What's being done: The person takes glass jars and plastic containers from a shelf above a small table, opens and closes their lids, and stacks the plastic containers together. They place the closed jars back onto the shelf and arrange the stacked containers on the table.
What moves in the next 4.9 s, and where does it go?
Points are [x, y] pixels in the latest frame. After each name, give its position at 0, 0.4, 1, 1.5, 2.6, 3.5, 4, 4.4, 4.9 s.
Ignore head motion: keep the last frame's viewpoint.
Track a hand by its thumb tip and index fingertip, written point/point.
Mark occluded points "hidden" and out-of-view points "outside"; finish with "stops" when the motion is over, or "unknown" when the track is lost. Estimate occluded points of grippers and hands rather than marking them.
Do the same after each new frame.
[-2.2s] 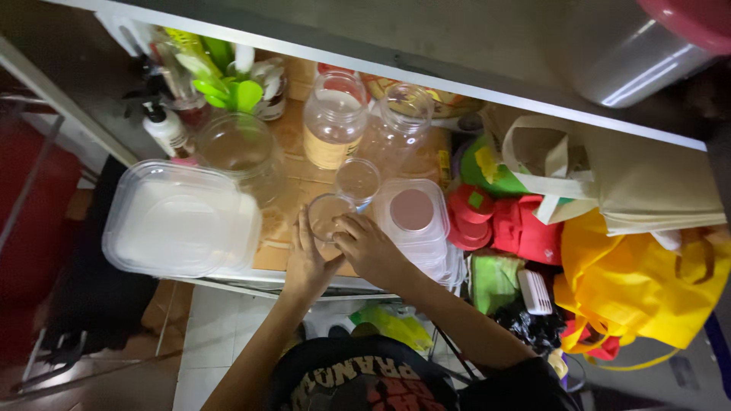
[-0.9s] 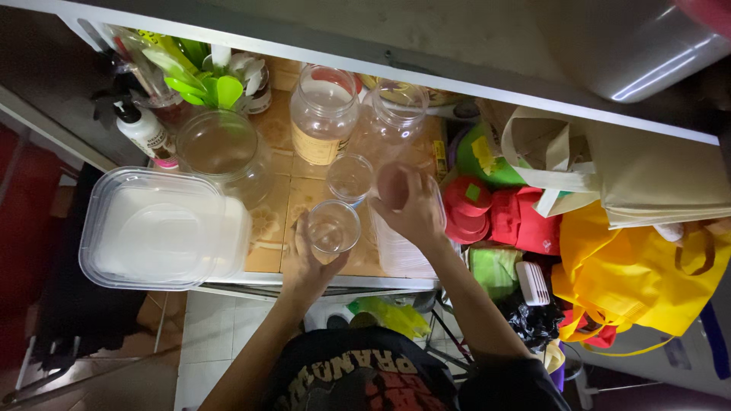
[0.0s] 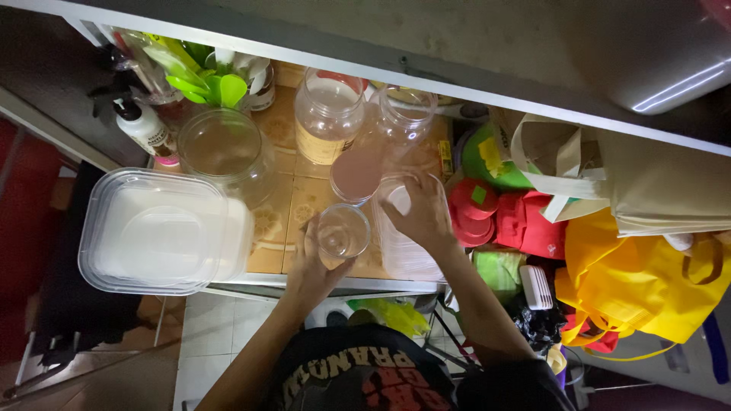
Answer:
clear round jar: [342, 235] [352, 239] [352, 240] [352, 244] [347, 245] [347, 262] [315, 245] hidden hidden
translucent white jar lid: [403, 202] [404, 205] [417, 226] [353, 236] [347, 238] [345, 247] [264, 168] hidden hidden
left hand: [353, 260]/[315, 213] [363, 263]/[328, 218] [365, 266]/[326, 214] [329, 253]/[327, 220] [329, 225]/[331, 221] [318, 238]/[316, 219] unknown
right hand: [382, 205]/[398, 176] [388, 218]/[407, 189] [398, 229]/[430, 196] [351, 264]/[374, 234] [363, 233]/[353, 211] [326, 281]/[358, 222] [278, 271]/[335, 95] unknown

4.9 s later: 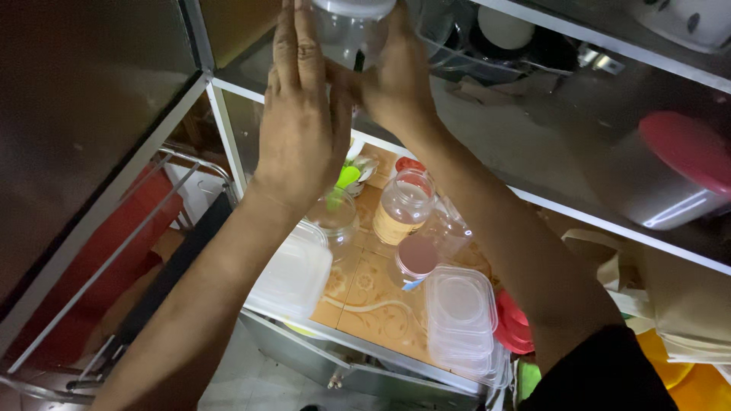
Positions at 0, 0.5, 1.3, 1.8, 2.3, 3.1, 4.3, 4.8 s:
clear round jar: [351, 34] [324, 2] [306, 3] hidden hidden hidden hidden hidden
pink metal screw lid: [417, 255] [417, 255] [417, 255] [417, 255] [416, 256] [395, 267] [389, 294] [389, 293]
small clear jar with blue label: [412, 268] [412, 268] [412, 268] [412, 268] [412, 275] [392, 283] [384, 307] [383, 306]
left hand: [335, 91]/[291, 19] [316, 74]/outside [295, 58]/outside [355, 158]/[319, 105] [399, 257]/[379, 213] [402, 318]/[371, 268] [397, 324]/[374, 278] [397, 324]/[374, 278]
right hand: [313, 61]/outside [297, 18]/outside [295, 30]/[331, 1] [359, 181]/[375, 148] [408, 264]/[421, 243] [384, 288]/[406, 244] [395, 319]/[380, 271] [380, 319]/[378, 269]

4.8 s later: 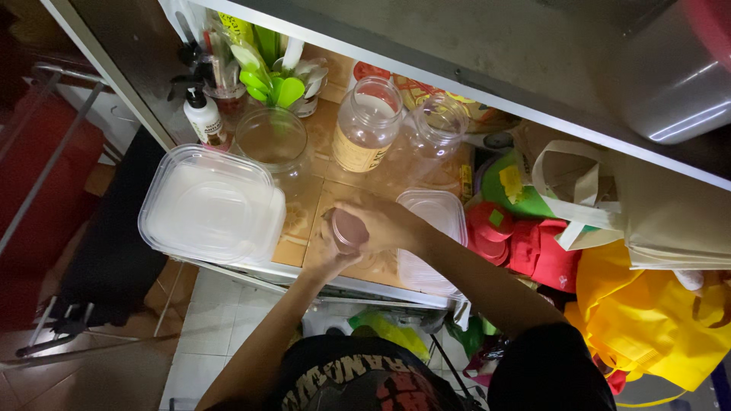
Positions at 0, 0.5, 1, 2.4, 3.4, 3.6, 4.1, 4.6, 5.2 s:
pink metal screw lid: [351, 226] [350, 222] [348, 229] outside outside outside outside hidden hidden
small clear jar with blue label: [347, 236] [347, 233] [344, 238] [346, 55] outside outside outside outside hidden
left hand: [364, 252]/[334, 207] [367, 254]/[336, 207] [366, 249]/[331, 207] [386, 140]/outside outside outside outside [248, 24]/outside [212, 212]/[153, 163]
right hand: [343, 256]/[336, 200] [343, 235]/[348, 208] [344, 254]/[338, 201] [360, 136]/outside outside outside outside outside [218, 202]/[238, 193]

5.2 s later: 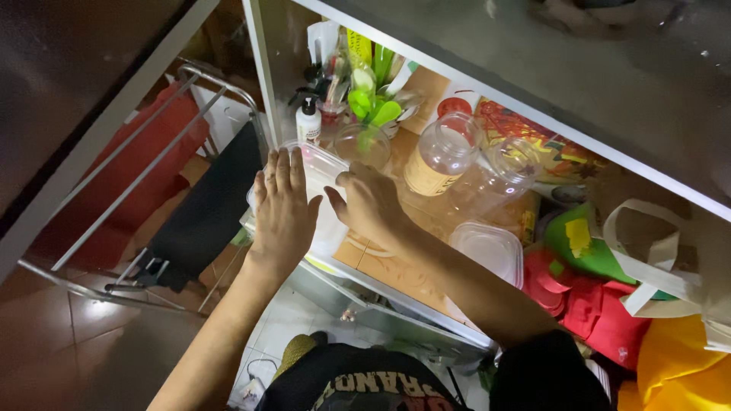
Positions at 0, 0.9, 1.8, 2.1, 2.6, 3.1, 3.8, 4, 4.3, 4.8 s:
small round plastic cup: hidden [330, 171] [410, 214] stops
clear square plastic container: [308, 192] [308, 192] [308, 192] [308, 192] [308, 192] [350, 192] [413, 270] stops
left hand: [319, 196]/[293, 148] [335, 197]/[297, 151] [417, 248]/[402, 208] [419, 248]/[404, 205] [309, 172]/[271, 131] [306, 180]/[310, 150] [380, 258]/[379, 241] [378, 260]/[378, 244] [381, 264]/[378, 241] [452, 287]/[453, 254]
right hand: [327, 189]/[343, 186] [347, 175]/[360, 181] [428, 216]/[435, 222] [426, 211]/[441, 222] [359, 196]/[376, 201] [390, 202]/[399, 196] [446, 272]/[453, 268] [443, 268]/[450, 266] [445, 267]/[453, 266] [504, 284]/[523, 281]

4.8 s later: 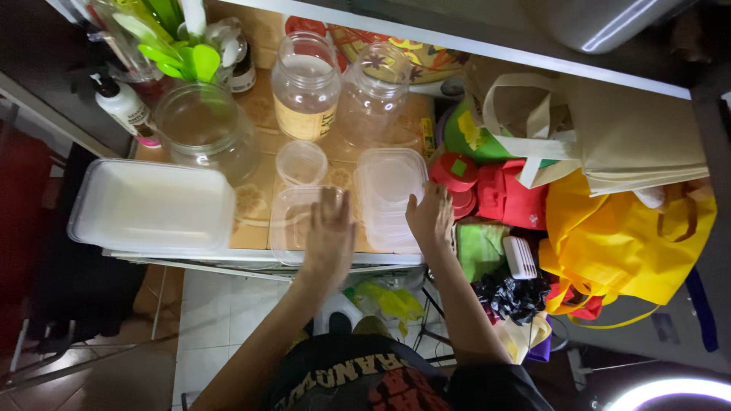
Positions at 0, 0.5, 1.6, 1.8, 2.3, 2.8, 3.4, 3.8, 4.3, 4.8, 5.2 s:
clear square plastic lid: [393, 180] [390, 180] [397, 182] [401, 179] [443, 172] [444, 169] [389, 175] [333, 201] [313, 222] stops
left hand: [356, 224]/[344, 191] [376, 232]/[380, 201] [406, 211]/[405, 206] [405, 208]/[407, 197] [373, 179]/[378, 185] [369, 186]/[374, 189] [372, 176]/[373, 173] [306, 197]/[303, 178] [273, 210]/[271, 197] [277, 218]/[271, 206] [279, 218]/[276, 211]
right hand: [412, 196]/[427, 185] [418, 190]/[424, 190] [427, 194]/[424, 200] [431, 193]/[428, 199] [463, 189]/[463, 192] [461, 182]/[464, 187] [385, 207]/[390, 207] [336, 232]/[344, 218] [350, 239]/[358, 228] [351, 239]/[356, 224] [351, 238]/[354, 231]

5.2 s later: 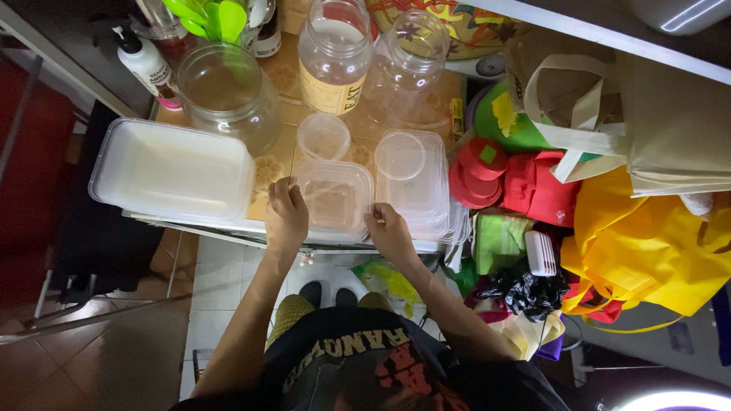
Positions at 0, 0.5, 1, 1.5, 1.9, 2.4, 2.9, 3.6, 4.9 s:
clear square plastic container: [331, 204] [337, 205] [338, 208] [348, 185] [363, 90] outside hidden outside hidden
clear square plastic lid: [331, 200] [337, 201] [338, 204] [349, 176] [362, 56] outside hidden outside hidden
left hand: [294, 188]/[292, 180] [302, 178]/[302, 185] [304, 177]/[305, 191] [298, 180]/[289, 149] [254, 71]/outside unknown
right hand: [367, 214]/[370, 208] [372, 213]/[377, 209] [374, 196]/[374, 208] [404, 184]/[407, 167] [454, 136]/[482, 51] outside outside outside [346, 131]/[354, 113]

